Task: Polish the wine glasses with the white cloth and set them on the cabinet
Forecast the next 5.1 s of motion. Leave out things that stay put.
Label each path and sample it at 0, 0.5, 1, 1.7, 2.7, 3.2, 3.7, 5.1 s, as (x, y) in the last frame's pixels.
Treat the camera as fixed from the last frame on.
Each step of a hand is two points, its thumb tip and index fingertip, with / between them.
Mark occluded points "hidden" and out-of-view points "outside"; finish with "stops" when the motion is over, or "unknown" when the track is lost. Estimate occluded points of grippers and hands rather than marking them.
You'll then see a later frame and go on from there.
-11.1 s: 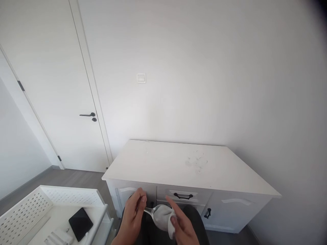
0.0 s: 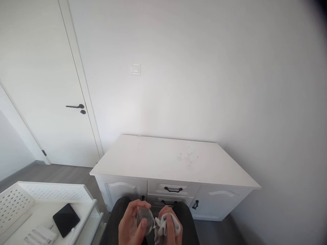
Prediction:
white cloth: (166, 225) (162, 229) (175, 223) (174, 185) (181, 163) (171, 169) (170, 168) (147, 211)
clear wine glass: (146, 220) (147, 228) (144, 214) (175, 180) (185, 158) (181, 158) stops
clear wine glass: (139, 144) (139, 144) (139, 144) (139, 144) (139, 144) (139, 144) (139, 144) (131, 206)
left hand: (146, 220)/(146, 209) (159, 237)/(155, 220) (149, 213)/(146, 204) (158, 222)/(159, 214) unknown
right hand: (166, 216)/(163, 223) (163, 204)/(160, 220) (168, 215)/(167, 220) (170, 181)/(171, 183) (179, 165)/(182, 164) (170, 169)/(172, 167) (168, 169)/(170, 167) (156, 194)/(146, 190)

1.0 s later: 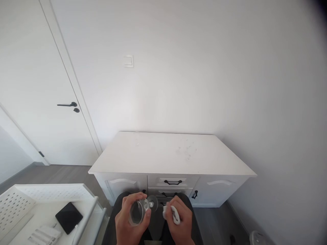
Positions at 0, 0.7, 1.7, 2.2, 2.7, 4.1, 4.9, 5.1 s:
white cloth: (173, 214) (172, 177) (179, 155) (169, 162) (168, 161) (145, 204) (159, 192) (159, 200)
clear wine glass: (140, 210) (173, 172) (183, 151) (179, 151) stops
clear wine glass: (137, 140) (137, 140) (137, 140) (137, 140) (137, 140) (129, 200) (132, 192) (131, 193)
left hand: (147, 206)/(144, 198) (156, 214)/(157, 206) unknown
right hand: (166, 206)/(165, 211) (167, 174)/(169, 176) (177, 157)/(180, 157) (167, 162)/(170, 161) (166, 162)/(168, 160) (154, 187)/(144, 184) (164, 189)/(162, 189) (164, 191)/(163, 191)

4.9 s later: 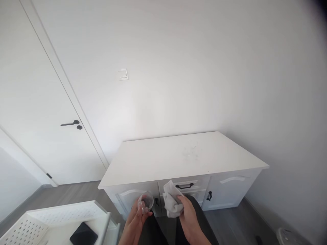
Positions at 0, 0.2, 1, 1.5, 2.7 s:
white cloth: (172, 199) (174, 208) (173, 219) (172, 226) (175, 206)
clear wine glass: (146, 203) (145, 205) (142, 208) (144, 207) (166, 209)
left hand: (140, 201)/(144, 196) (141, 203)/(144, 198) (144, 206)/(141, 200) (150, 207)/(144, 198) (158, 215)/(157, 203)
right hand: (177, 195)/(175, 196) (177, 198)/(176, 198) (168, 212)/(172, 215) (174, 207)/(175, 213) (171, 206)/(170, 196)

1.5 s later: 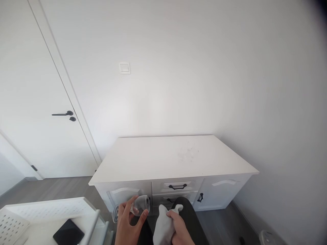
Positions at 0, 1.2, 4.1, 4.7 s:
white cloth: (165, 226) (169, 206) (160, 236) (179, 193)
clear wine glass: (138, 206) (160, 209) (159, 240) (152, 213)
left hand: (144, 206)/(138, 197) (151, 214)/(151, 203) unknown
right hand: (167, 207)/(168, 212) (165, 206)/(165, 195) outside/(159, 241) (176, 202)/(173, 194)

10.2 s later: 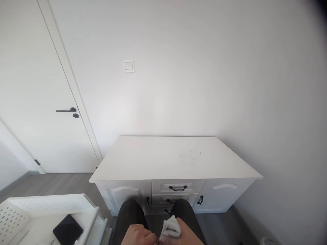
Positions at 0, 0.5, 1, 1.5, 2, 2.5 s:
white cloth: (171, 227) (156, 240) (170, 231) (177, 219) (173, 229) (168, 239)
clear wine glass: (165, 239) (163, 239) (162, 239) (165, 231) (165, 239) hidden
right hand: (163, 238)/(166, 237) outside (161, 231)/(160, 223) (174, 220)/(170, 219) unknown

